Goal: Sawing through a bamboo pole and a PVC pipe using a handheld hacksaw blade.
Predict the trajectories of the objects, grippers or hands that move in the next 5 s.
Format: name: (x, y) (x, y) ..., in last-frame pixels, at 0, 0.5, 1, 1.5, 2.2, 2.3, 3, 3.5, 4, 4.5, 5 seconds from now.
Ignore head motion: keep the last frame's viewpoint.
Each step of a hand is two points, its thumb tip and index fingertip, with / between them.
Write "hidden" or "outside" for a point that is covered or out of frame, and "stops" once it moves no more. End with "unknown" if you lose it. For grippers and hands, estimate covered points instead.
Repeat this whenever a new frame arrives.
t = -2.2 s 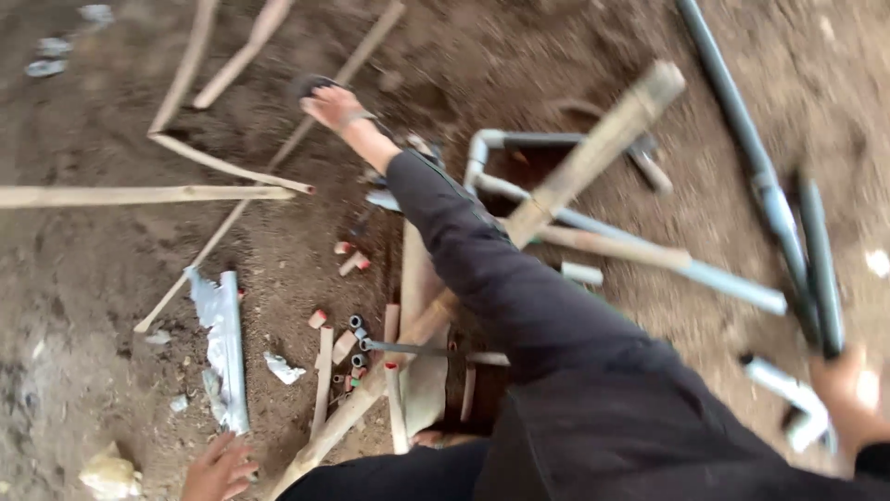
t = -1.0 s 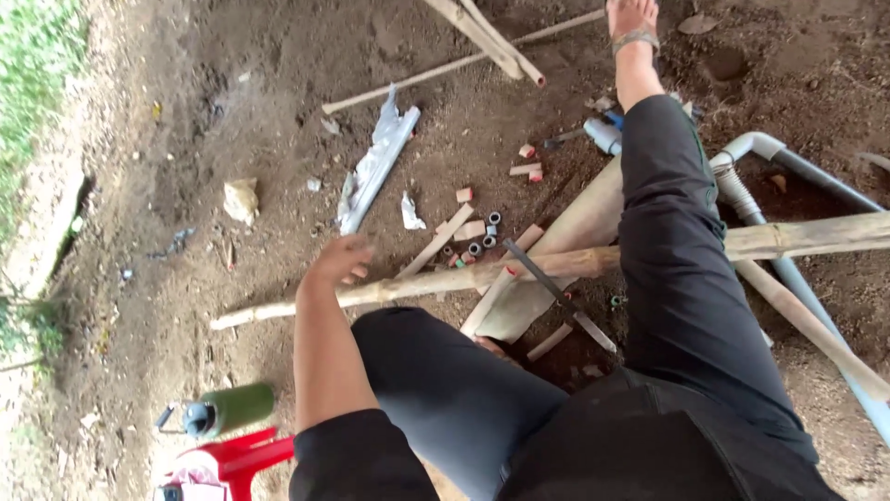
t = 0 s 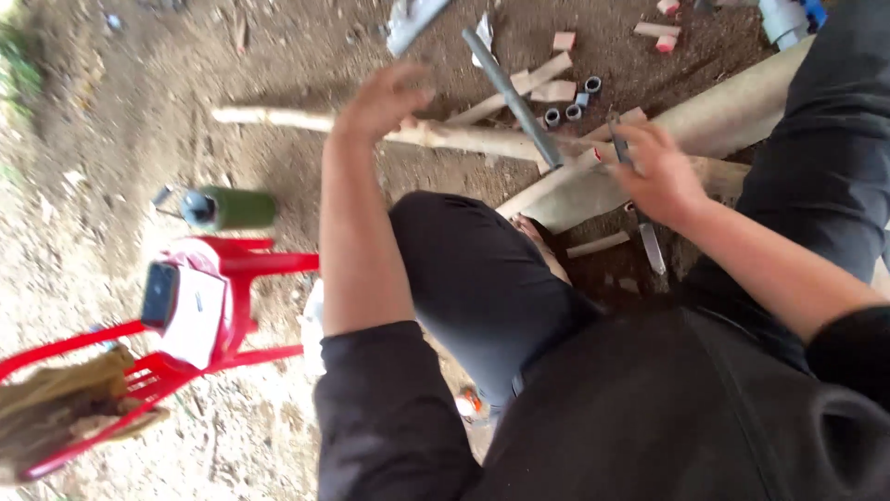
hacksaw blade: (638, 202) (637, 198) (627, 206) (658, 154) (672, 191) (661, 189) (646, 187) (655, 160) (648, 192) stops
beige pipe with red interior: (547, 185) (547, 185) (531, 202) (571, 190) (581, 199) (581, 200) (584, 197) (586, 199) (583, 201) (580, 201) (575, 203)
left hand: (430, 98)/(424, 69) (432, 147)/(427, 128) (557, 206)/(547, 190) (606, 190)/(585, 196) (620, 198)/(600, 203) (620, 200)/(600, 206) (623, 201)/(602, 208) (627, 201)/(609, 209) (617, 203)/(602, 212) (620, 202)/(596, 200) (617, 195)/(595, 193)
right hand: (620, 170)/(620, 135) (652, 246)/(660, 223) (632, 231)/(648, 224) (667, 200)/(664, 202) (677, 211)/(679, 190) (681, 219)/(678, 196) (674, 223)/(669, 192) (668, 202)/(671, 166) (666, 227)/(669, 206) (667, 228)/(665, 223) (675, 218)/(672, 222)

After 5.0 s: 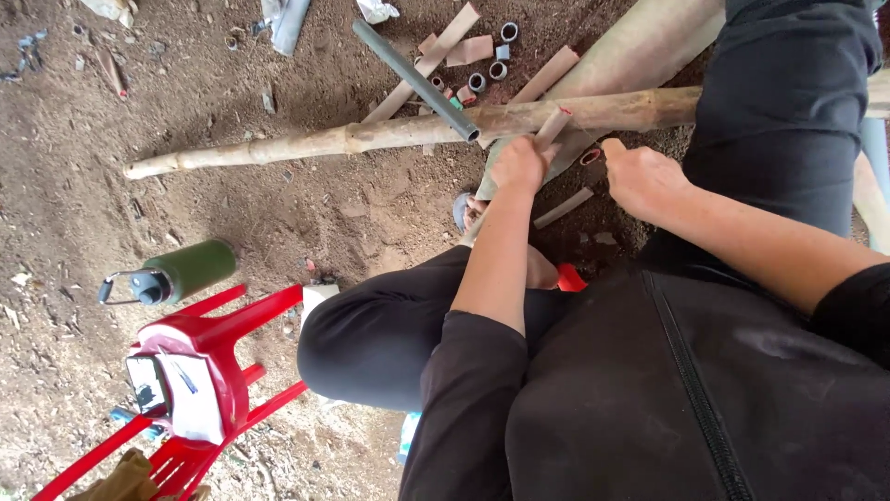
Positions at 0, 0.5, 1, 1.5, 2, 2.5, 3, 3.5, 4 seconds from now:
hacksaw blade: (587, 136) (602, 139) (617, 142) (602, 110) (605, 123) (611, 112) (629, 158) (605, 128) (625, 158)
left hand: (559, 147)/(536, 149) (549, 155)/(535, 154) (550, 155)/(534, 152) (552, 144)/(538, 153) (548, 149)/(539, 157) (539, 150)/(537, 161) (544, 159)/(533, 165) (540, 155)/(536, 164) (548, 159)/(533, 163)
right hand: (622, 160)/(620, 163) (595, 130)/(593, 119) (627, 170)/(623, 146) (646, 181)/(646, 169) (651, 182)/(653, 165) (632, 143)/(641, 143) (659, 192)/(673, 192) (626, 144)/(636, 150) (645, 183)/(658, 191)

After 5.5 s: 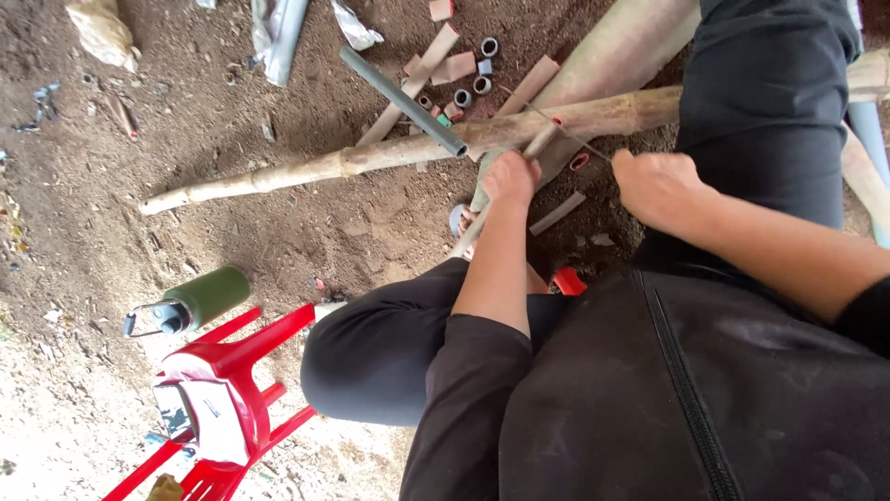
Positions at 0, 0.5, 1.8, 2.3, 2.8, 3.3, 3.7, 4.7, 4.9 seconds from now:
hacksaw blade: (591, 149) (568, 131) (609, 164) (605, 156) (562, 138) (551, 130) (559, 131) (554, 123) (583, 153)
right hand: (629, 164)/(632, 174) (610, 157)/(615, 163) (643, 175)/(647, 186) (647, 175)/(650, 189) (605, 155)/(609, 168) (587, 149)/(595, 158) (585, 153)/(594, 159) (579, 142)/(589, 154) (613, 171)/(618, 178)

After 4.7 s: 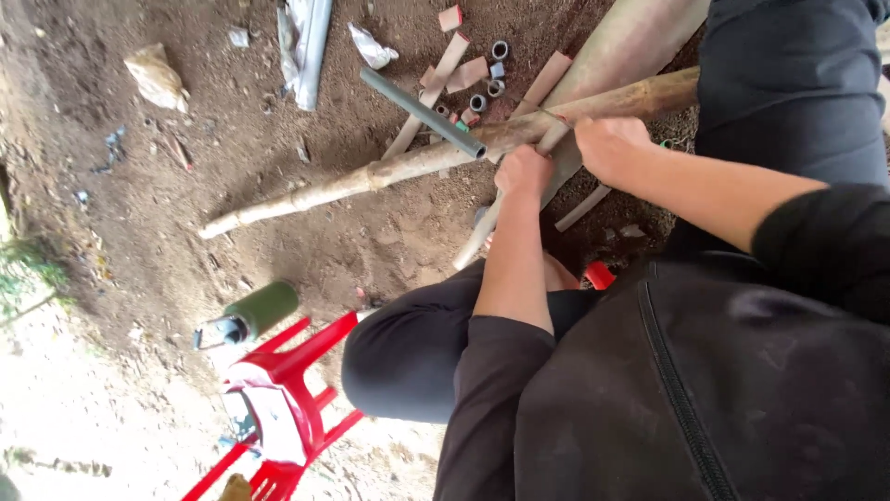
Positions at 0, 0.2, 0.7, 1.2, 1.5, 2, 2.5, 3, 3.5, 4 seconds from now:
hacksaw blade: (559, 118) (592, 145) (593, 144) (570, 128) (606, 156) (574, 79) (543, 65) (581, 99) (549, 50) (549, 57)
beige pipe with red interior: (512, 191) (507, 195) (510, 194) (513, 193) (515, 198) (514, 199) (526, 183) (521, 181) (528, 176) (545, 177)
left hand: (539, 158)/(535, 162) (538, 161)/(532, 165) (536, 162)/(536, 165) (538, 164)/(537, 165) (539, 169)/(537, 170) (554, 169)/(543, 175) (587, 165)/(584, 149) (564, 136)/(549, 141) (586, 139)/(576, 120) (606, 137)/(603, 128)
right hand: (586, 134)/(596, 145) (623, 160)/(629, 167) (636, 166)/(640, 181) (602, 141)/(616, 155) (645, 179)/(655, 198) (607, 136)/(628, 144) (581, 141)/(583, 139) (578, 109)/(589, 101) (585, 113)/(587, 114) (612, 116)/(597, 108)

